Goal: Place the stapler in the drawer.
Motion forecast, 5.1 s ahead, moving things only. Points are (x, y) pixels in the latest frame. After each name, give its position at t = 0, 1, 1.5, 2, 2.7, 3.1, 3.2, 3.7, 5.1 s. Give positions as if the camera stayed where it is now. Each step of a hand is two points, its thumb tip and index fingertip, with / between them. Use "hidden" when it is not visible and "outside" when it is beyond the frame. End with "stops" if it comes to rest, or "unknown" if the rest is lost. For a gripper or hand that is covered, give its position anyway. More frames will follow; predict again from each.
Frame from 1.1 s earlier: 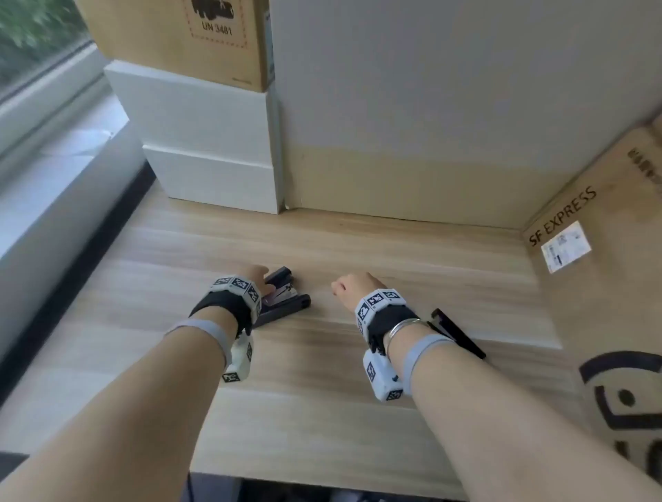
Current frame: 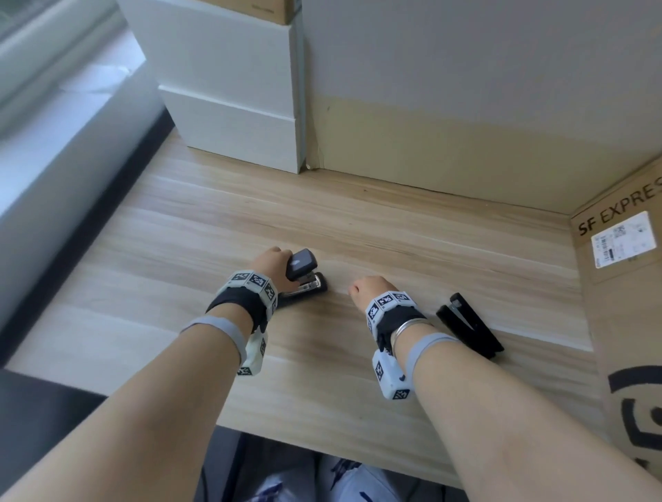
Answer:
dark gray stapler: (299, 277) (84, 383) (32, 468) (103, 456) (125, 451) (109, 458) (102, 473) stops
slim black stapler: (471, 326) (471, 326) (471, 326) (471, 326) (471, 326) (471, 326) (471, 326) (471, 326) (301, 345)
left hand: (297, 279)/(288, 263) (89, 384)/(70, 382) (40, 479)/(17, 485) (110, 464)/(93, 467) (129, 467)/(113, 463) (103, 457)/(97, 445) (86, 452)/(91, 435) (141, 361)/(152, 351) (276, 376)/(269, 337)
right hand: (358, 285)/(366, 301) (250, 328)/(250, 312) (200, 349)/(210, 316) (202, 350)/(210, 314) (199, 350)/(209, 314) (198, 350)/(208, 315) (196, 350)/(208, 314) (300, 335)/(301, 302) (288, 348)/(317, 322)

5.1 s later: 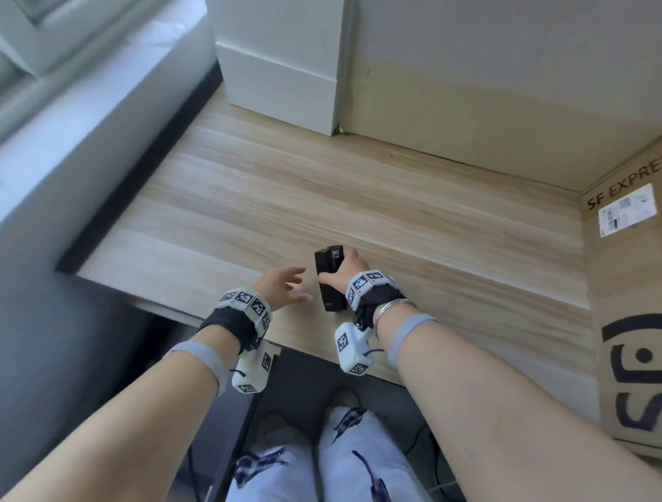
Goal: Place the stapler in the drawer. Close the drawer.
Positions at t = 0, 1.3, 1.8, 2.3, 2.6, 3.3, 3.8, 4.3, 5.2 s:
slim black stapler: (331, 277) (188, 382) (212, 387) (210, 382) (204, 390) (204, 390) (204, 390) hidden hidden
gray drawer with wooden front: (222, 435) (222, 435) (222, 435) (222, 435) (222, 435) (187, 403) (204, 379) (212, 353) (213, 332)
left hand: (311, 296)/(304, 268) (191, 397)/(182, 389) (212, 408)/(205, 390) (214, 401)/(203, 385) (178, 412)/(164, 410) (148, 499)/outside (162, 423)/(159, 444) (197, 362)/(196, 366) (213, 332)/(211, 330)
right hand: (322, 275)/(346, 260) (274, 270)/(281, 244) (273, 273)/(279, 244) stops

